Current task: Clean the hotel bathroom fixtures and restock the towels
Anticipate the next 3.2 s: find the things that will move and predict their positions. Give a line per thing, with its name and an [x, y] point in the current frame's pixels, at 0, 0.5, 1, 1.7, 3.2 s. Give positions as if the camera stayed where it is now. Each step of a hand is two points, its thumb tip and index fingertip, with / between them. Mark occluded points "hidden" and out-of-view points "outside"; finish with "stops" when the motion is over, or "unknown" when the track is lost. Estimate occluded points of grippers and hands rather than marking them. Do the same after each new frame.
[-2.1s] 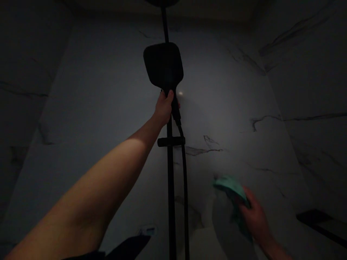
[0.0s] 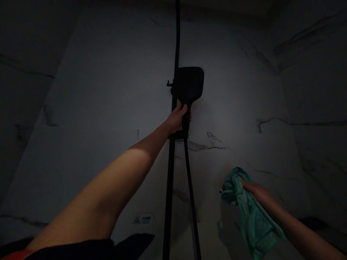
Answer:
black handheld shower head: [188, 87] [188, 95] stops
teal cleaning cloth: hidden [260, 228] [216, 179] [179, 137] [170, 137]
left hand: [187, 101]/[186, 105] [190, 105]/[189, 109] [177, 111]/[176, 110] [157, 147]/[157, 142] [178, 134]/[182, 134]

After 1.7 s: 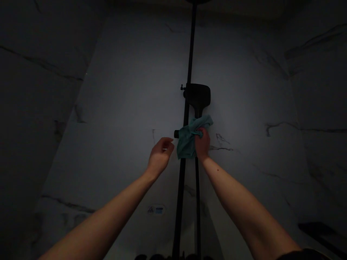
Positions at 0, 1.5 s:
left hand: [174, 145]/[173, 141] [192, 135]/[195, 134]

